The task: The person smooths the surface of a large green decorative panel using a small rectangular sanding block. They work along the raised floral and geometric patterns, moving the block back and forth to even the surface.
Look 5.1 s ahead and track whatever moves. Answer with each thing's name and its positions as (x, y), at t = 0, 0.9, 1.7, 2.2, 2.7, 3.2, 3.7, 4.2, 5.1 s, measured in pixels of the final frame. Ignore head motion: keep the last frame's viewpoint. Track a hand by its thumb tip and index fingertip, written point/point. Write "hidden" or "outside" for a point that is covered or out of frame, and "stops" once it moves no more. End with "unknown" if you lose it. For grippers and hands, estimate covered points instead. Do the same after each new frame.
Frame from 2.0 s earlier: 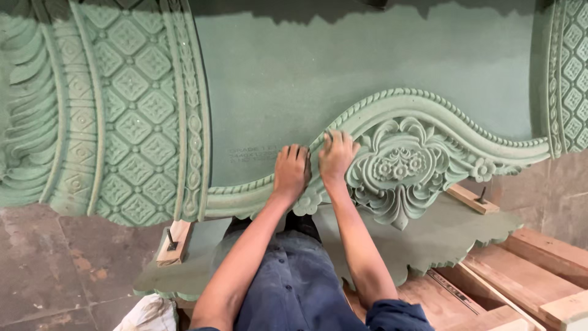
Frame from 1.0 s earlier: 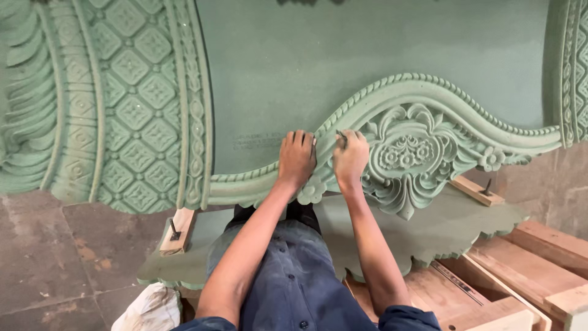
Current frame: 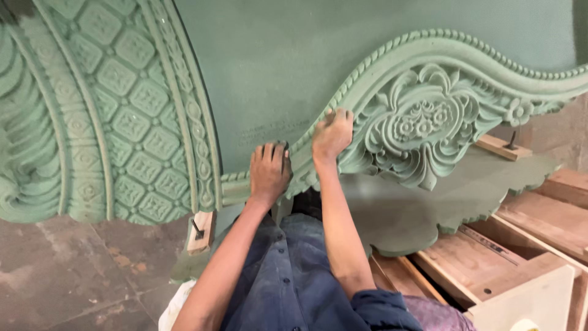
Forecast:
small folded sandpaper piece: (329, 117) (333, 111) (315, 97) (326, 138) (315, 113) (316, 136) (306, 123) (306, 141) (298, 130)
right hand: (331, 115)/(335, 114) (329, 111)/(329, 108) (320, 110)/(319, 108) (320, 127)/(318, 121) (317, 128)/(318, 126) (308, 129)/(307, 123) (307, 137)/(307, 128) (304, 137)/(304, 127) (299, 136)/(299, 126)

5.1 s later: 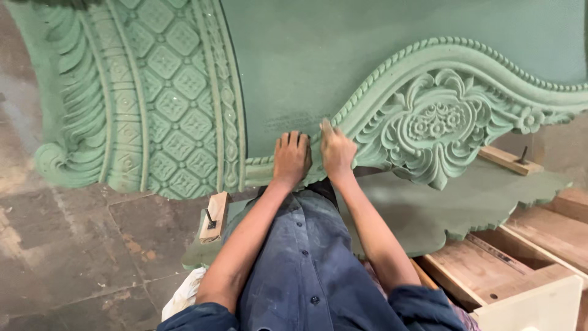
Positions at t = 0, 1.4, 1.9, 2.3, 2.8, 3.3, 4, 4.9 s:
small folded sandpaper piece: (325, 125) (325, 125) (314, 146) (313, 155) (313, 143) (306, 130) (303, 148) (296, 131)
dark sanding block: (307, 142) (285, 151) (286, 155) (285, 153) (285, 148) (283, 145) stops
left hand: (311, 150)/(308, 142) (283, 159)/(282, 149) (283, 157)/(282, 146) (285, 157)/(282, 145) (285, 159)/(282, 145) (285, 156)/(282, 144) (284, 155)/(283, 144) (280, 156)/(280, 144)
right hand: (326, 131)/(327, 121) (324, 141)/(323, 133) (314, 150)/(312, 133) (314, 150)/(313, 138) (312, 152)/(309, 140) (308, 148)/(307, 138) (302, 155)/(301, 141) (299, 146)/(296, 136)

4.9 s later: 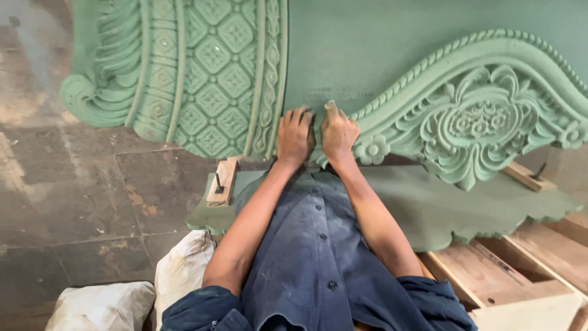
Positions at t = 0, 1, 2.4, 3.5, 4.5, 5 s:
small folded sandpaper piece: (330, 108) (332, 133) (327, 120) (329, 105) (332, 129) (311, 149)
dark sanding block: (311, 120) (306, 139) (304, 134) (305, 136) (300, 135) (298, 147)
left hand: (309, 131)/(311, 118) (302, 130)/(303, 126) (302, 133)/(302, 125) (304, 130)/(307, 125) (300, 129)/(303, 124) (304, 143)/(301, 142)
right hand: (329, 125)/(329, 114) (330, 133)/(331, 126) (322, 115)/(327, 114) (326, 107)/(331, 112) (324, 129)/(329, 129) (310, 145)/(312, 146)

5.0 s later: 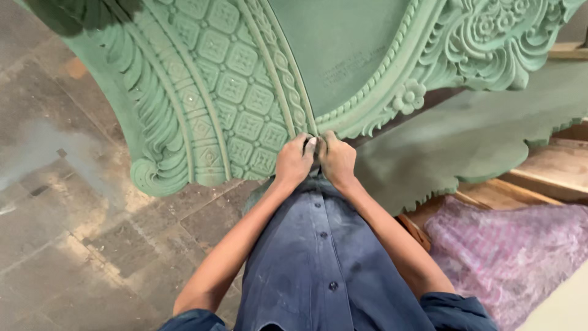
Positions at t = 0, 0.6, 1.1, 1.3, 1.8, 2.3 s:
small folded sandpaper piece: (324, 140) (360, 152) (399, 142) (424, 130) (460, 116) (461, 115)
dark sanding block: (309, 144) (319, 126) (350, 108) (379, 89) (391, 40) (395, 45)
left hand: (312, 138)/(310, 138) (320, 131)/(318, 127) (337, 120)/(346, 110) (366, 97)/(373, 92) (378, 50)/(388, 46) (395, 51)/(398, 45)
right hand: (321, 137)/(325, 137) (360, 147)/(356, 142) (397, 137)/(393, 132) (421, 123)/(416, 119) (459, 107)/(454, 103) (461, 106)/(455, 103)

